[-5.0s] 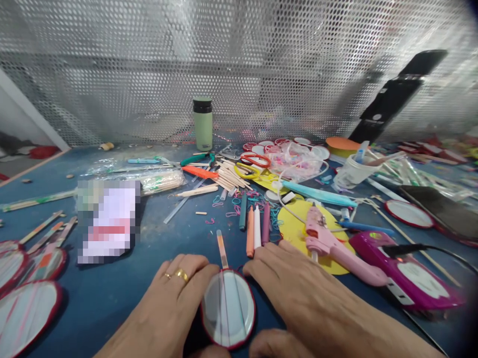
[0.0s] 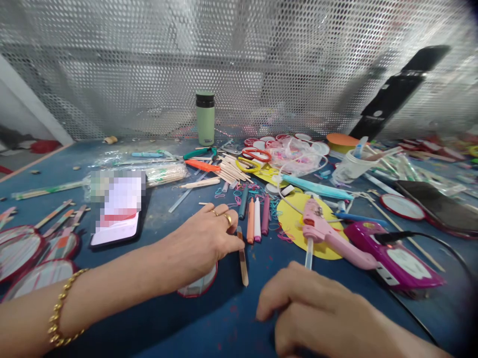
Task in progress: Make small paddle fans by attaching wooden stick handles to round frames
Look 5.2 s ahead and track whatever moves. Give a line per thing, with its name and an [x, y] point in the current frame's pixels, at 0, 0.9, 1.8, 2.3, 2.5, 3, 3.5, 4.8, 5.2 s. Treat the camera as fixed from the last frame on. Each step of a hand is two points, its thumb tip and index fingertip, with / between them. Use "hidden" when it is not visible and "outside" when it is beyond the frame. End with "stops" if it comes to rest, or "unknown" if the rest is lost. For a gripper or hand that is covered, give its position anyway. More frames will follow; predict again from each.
round white fan frame with red rim: [199, 281] [199, 281] [199, 281] [199, 281] [199, 281] [199, 281] [199, 281] [201, 267] [197, 265]
flat wooden craft stick: [243, 261] [243, 260] [244, 261] [241, 249] [242, 250] [242, 258] [243, 261] [243, 257] [243, 257]
left hand: [228, 240]/[241, 252] [236, 246]/[235, 250] [234, 247]/[238, 250] [234, 245]/[229, 252] [234, 245]/[235, 250] [227, 243]/[241, 251] [225, 238]/[247, 244] [186, 288]/[204, 247] [186, 288]/[200, 247]
right hand: [279, 318]/[283, 353] [252, 269]/[252, 289] [258, 270]/[258, 287] [254, 268]/[251, 288] [257, 275]/[254, 291] [277, 294]/[276, 299] [286, 308]/[299, 332] [255, 191]/[255, 200] [239, 190]/[239, 196]

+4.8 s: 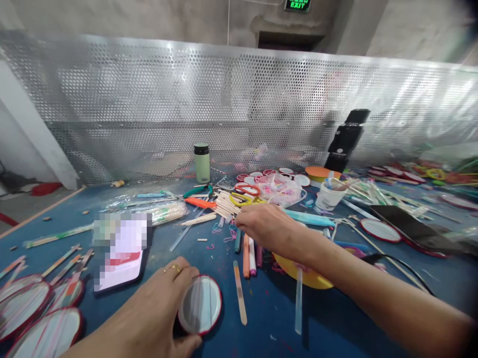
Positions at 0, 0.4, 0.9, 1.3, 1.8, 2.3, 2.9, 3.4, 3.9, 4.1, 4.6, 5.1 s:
round white fan frame with red rim: [200, 304] [195, 303] [197, 304] [198, 305] [198, 305] [199, 304] [198, 305] [198, 305] [197, 306] [199, 304] [202, 317] [202, 317]
red rubber band: hidden hidden hidden hidden hidden hidden hidden hidden hidden [245, 209] [214, 272] [216, 281]
left hand: [185, 329]/[202, 283] [185, 329]/[199, 283] [184, 324]/[198, 276] [185, 325]/[198, 274] [185, 323]/[196, 275] [184, 319]/[197, 275] [182, 319]/[195, 275] [185, 320]/[196, 274] [185, 320]/[198, 276] [185, 318]/[198, 275] [195, 309]/[207, 266] [216, 275]/[210, 291]
right hand: [245, 224]/[246, 233] [233, 224]/[233, 229] [242, 198]/[237, 202] [255, 215]/[252, 220] [250, 215]/[247, 220] [251, 216]/[245, 215] [238, 217]/[238, 210] [241, 216]/[241, 209] [241, 219]/[243, 211] [245, 218]/[248, 218] [224, 279]/[220, 285] [222, 285]/[222, 289]

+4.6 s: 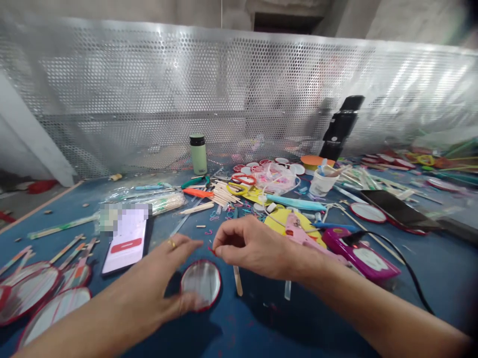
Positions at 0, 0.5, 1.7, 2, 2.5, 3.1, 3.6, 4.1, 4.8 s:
round white fan frame with red rim: [201, 284] [201, 284] [201, 284] [201, 284] [201, 284] [201, 284] [201, 284] [201, 284] [199, 272]
red rubber band: [213, 251] [215, 259] [213, 267] [212, 260] [206, 258] [210, 261] [211, 260] [218, 246] [220, 273]
left hand: [196, 283]/[206, 247] [214, 253]/[209, 268] [208, 267]/[202, 284] [202, 262]/[205, 277] [202, 247]/[201, 266] [204, 254]/[204, 271] [197, 259]/[200, 269] [204, 269]/[203, 256] [202, 293]/[202, 263]
right hand: [222, 256]/[218, 261] [220, 262]/[220, 265] [218, 264]/[217, 268] [210, 257]/[215, 268] [216, 229]/[216, 244] [215, 264]/[212, 274] [215, 260]/[217, 268] [217, 258]/[201, 243] [217, 305]/[211, 239]

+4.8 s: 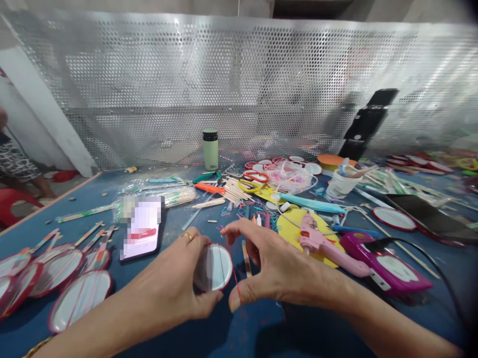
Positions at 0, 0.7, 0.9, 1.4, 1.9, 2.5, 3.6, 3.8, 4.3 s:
round white fan frame with red rim: [213, 267] [219, 280] [221, 280] [212, 270] [197, 244] [194, 236] [203, 243] [205, 249] [228, 269]
red rubber band: [234, 271] [238, 282] [235, 281] [223, 251] [209, 235] [201, 238] [208, 244] [209, 249] [234, 266]
left hand: [214, 288]/[214, 258] [207, 291]/[225, 263] [207, 291]/[230, 249] [204, 277]/[222, 248] [195, 255]/[201, 221] [199, 246]/[193, 217] [210, 256]/[202, 223] [207, 267]/[209, 232] [223, 309]/[217, 233]
right hand: [231, 302]/[225, 236] [237, 336]/[217, 253] [232, 335]/[217, 261] [224, 257]/[230, 273] [225, 259]/[228, 265] [216, 268]/[210, 274] [219, 264]/[223, 286] [229, 249]/[226, 252] [226, 243]/[222, 254]

